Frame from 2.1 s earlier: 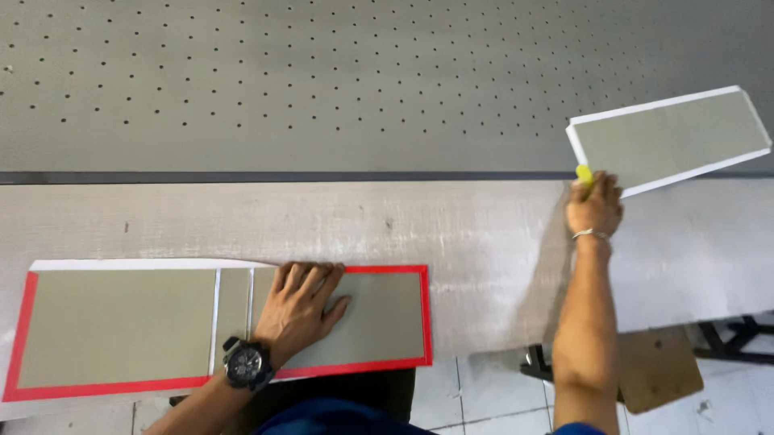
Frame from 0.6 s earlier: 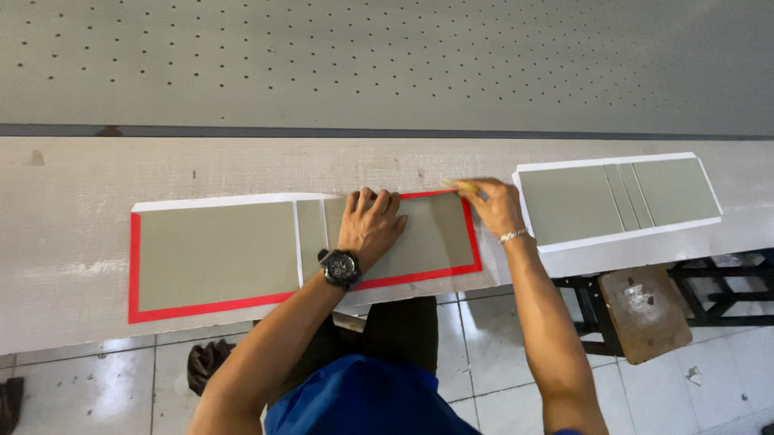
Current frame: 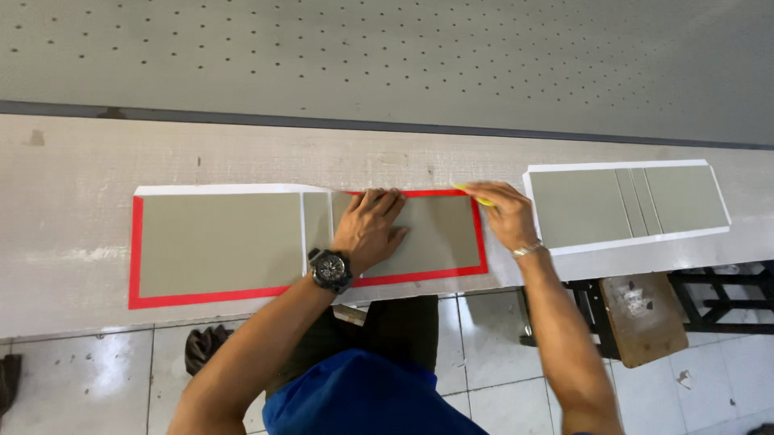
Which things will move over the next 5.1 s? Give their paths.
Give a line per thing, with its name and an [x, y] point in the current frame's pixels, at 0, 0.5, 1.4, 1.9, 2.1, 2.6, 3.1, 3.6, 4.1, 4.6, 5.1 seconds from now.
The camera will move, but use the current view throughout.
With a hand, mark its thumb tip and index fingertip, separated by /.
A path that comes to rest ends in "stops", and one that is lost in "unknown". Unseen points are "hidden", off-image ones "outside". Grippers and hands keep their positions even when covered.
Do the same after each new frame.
yellow plastic scraper: [476, 196] [504, 193] [438, 177] [415, 222] [505, 173] [373, 192] [338, 188] [439, 170] [299, 201] [253, 221] [230, 218]
grey cover board with red wrap: [312, 242] [299, 243] [321, 256] [354, 241] [339, 245] [331, 245] [317, 254] [294, 264] [296, 269] [302, 267] [336, 257]
left hand: [405, 231]/[404, 199] [403, 233]/[401, 199] [360, 233]/[345, 192] [390, 226]/[376, 189] [378, 239]/[369, 196] [362, 230]/[362, 199] [322, 228]/[305, 192] [306, 242]/[294, 203] [285, 229]/[287, 213] [220, 219]/[225, 206] [196, 214]/[200, 208]
right hand: [480, 197]/[466, 193] [499, 196]/[495, 186] [432, 184]/[423, 175] [428, 223]/[407, 222] [506, 179]/[505, 170] [378, 199]/[372, 191] [351, 192]/[336, 189] [440, 181]/[443, 175] [305, 209]/[301, 202] [264, 223]/[249, 218] [240, 219]/[226, 217]

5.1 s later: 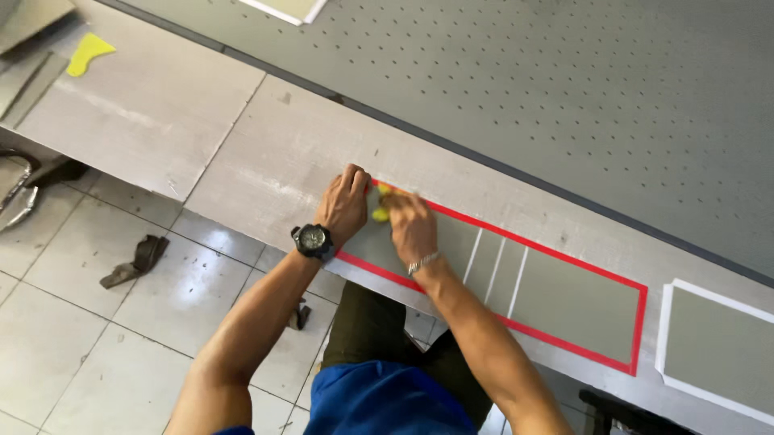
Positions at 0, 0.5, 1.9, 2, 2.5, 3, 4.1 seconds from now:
yellow plastic scraper: [382, 203] [386, 171] outside outside [644, 181] [715, 347] [687, 360]
grey cover board with red wrap: [478, 263] [519, 270] outside outside [773, 47] outside outside
grey cover board with red wrap: [728, 350] [728, 350] [728, 350] [728, 350] [728, 350] [758, 361] [472, 271]
left hand: [362, 189]/[368, 185] [368, 190]/[378, 183] [420, 167]/[417, 145] [427, 189]/[425, 168] [426, 205]/[428, 188] [448, 219]/[454, 203] [556, 312]/[590, 282]
right hand: [389, 206]/[379, 201] [382, 181]/[385, 177] outside outside [648, 184]/[643, 168] [715, 361]/[707, 352] [686, 345]/[688, 347]

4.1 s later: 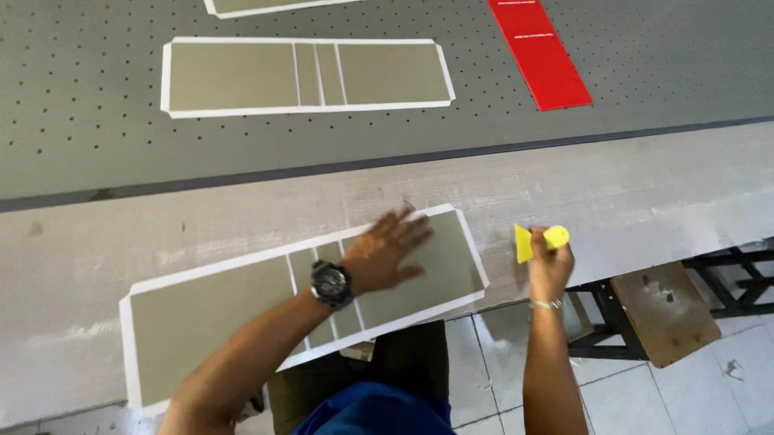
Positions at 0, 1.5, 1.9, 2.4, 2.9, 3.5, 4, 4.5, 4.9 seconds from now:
yellow plastic scraper: [538, 242] [631, 225] [505, 303] [474, 311] [473, 314] [468, 310] [433, 226] [459, 242] [441, 260]
grey cover board with red wrap: [308, 302] [285, 301] [279, 301] [255, 312] [250, 312] [246, 303] [226, 311] [237, 330] [277, 309]
grey cover board with white flaps: [308, 75] [606, 203] stops
left hand: [424, 272]/[433, 232] [423, 273]/[442, 234] [428, 272]/[445, 239] [418, 265]/[445, 242] [412, 268]/[429, 259] [422, 264]/[431, 259] [415, 206]/[423, 192] [407, 247]/[444, 213] [440, 241]/[452, 242]
right hand: [531, 232]/[535, 231] [635, 227]/[629, 210] [507, 300]/[505, 290] [474, 301]/[476, 309] [474, 305]/[473, 308] [467, 301]/[467, 311] [424, 229]/[434, 240] [446, 242]/[452, 242] [443, 266]/[443, 262]

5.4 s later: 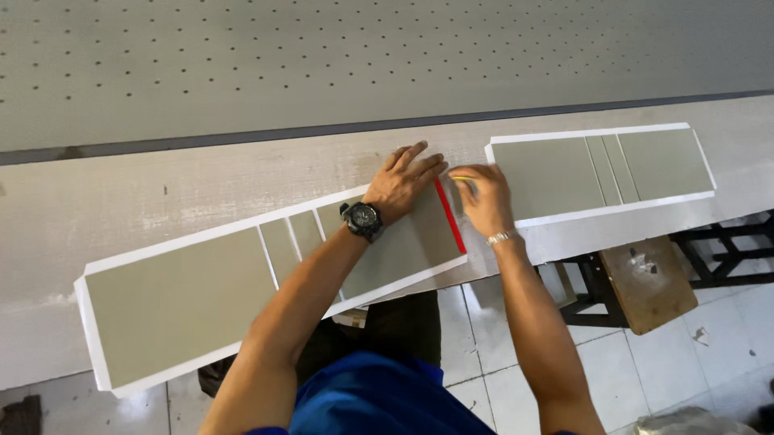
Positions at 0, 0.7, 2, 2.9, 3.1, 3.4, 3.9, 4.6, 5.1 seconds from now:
yellow plastic scraper: [462, 179] [512, 227] [398, 214] [402, 217] [416, 186] [391, 216] [374, 188] [315, 238] [361, 185]
grey cover board with red wrap: [281, 275] [274, 277] [273, 272] [270, 274] [293, 267] [324, 255] [321, 254] [313, 262] [309, 260]
left hand: [426, 176]/[441, 169] [433, 217]/[437, 217] [379, 263]/[368, 221] [324, 267]/[305, 208] [346, 250]/[324, 206] [371, 236]/[347, 198] [327, 230]/[335, 211] [283, 247]/[260, 215] [257, 256]/[251, 230]
right hand: [455, 180]/[449, 174] [509, 232]/[512, 227] [409, 214]/[394, 210] [400, 221]/[406, 222] [409, 190]/[406, 186] [401, 223]/[386, 223] [376, 197]/[370, 188] [321, 245]/[305, 242] [366, 198]/[361, 186]

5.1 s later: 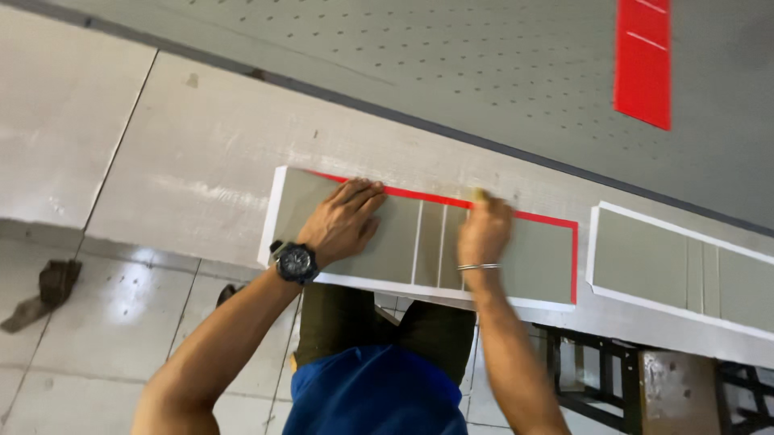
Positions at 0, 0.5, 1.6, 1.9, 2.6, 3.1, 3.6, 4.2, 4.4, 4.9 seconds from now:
yellow plastic scraper: [480, 196] [397, 174] [331, 174] [572, 219] [645, 288] [646, 293] [506, 256] [538, 251] [539, 245] [506, 228]
grey cover board with red wrap: [423, 243] [420, 251] [432, 247] [425, 247] [416, 236] [346, 219] [364, 234] [355, 229] [354, 229] [349, 230]
left hand: [379, 221]/[385, 196] [334, 208]/[330, 174] [299, 187]/[313, 180] [295, 182]/[308, 178] [473, 197]/[460, 182] [308, 262]/[320, 268] [471, 218]/[481, 199] [489, 212]/[526, 200] [493, 212]/[520, 203] [499, 198]/[508, 203]
right hand: [480, 209]/[480, 196] [392, 179]/[394, 174] [328, 185]/[334, 177] [569, 221]/[580, 223] [646, 285]/[648, 279] [647, 288]/[647, 295] [504, 253]/[509, 250] [534, 249]/[540, 256] [534, 245]/[540, 251] [507, 237]/[510, 230]

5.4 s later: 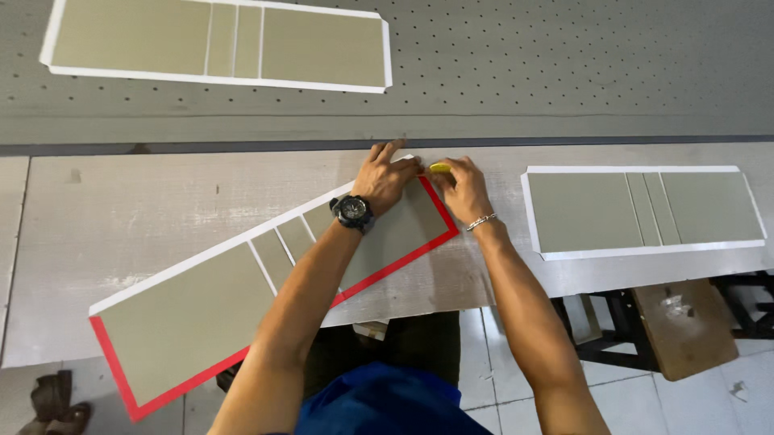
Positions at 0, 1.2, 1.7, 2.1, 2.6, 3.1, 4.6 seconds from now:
yellow plastic scraper: [439, 168] [461, 207] [477, 207] [434, 273] [497, 198] [419, 250] [401, 206]
grey cover board with red wrap: [278, 272] [297, 276] [296, 272] [295, 274] [347, 264] [345, 267] [342, 273]
left hand: [413, 169]/[419, 168] [421, 256]/[402, 225] [405, 269]/[398, 230] [405, 272]/[397, 234] [408, 242]/[389, 191] [386, 255]/[373, 222] [307, 273]/[299, 240]
right hand: [430, 174]/[431, 168] [456, 215]/[453, 211] [473, 217]/[470, 205] [445, 277]/[422, 270] [489, 200]/[487, 193] [430, 250]/[415, 248] [402, 212]/[403, 208]

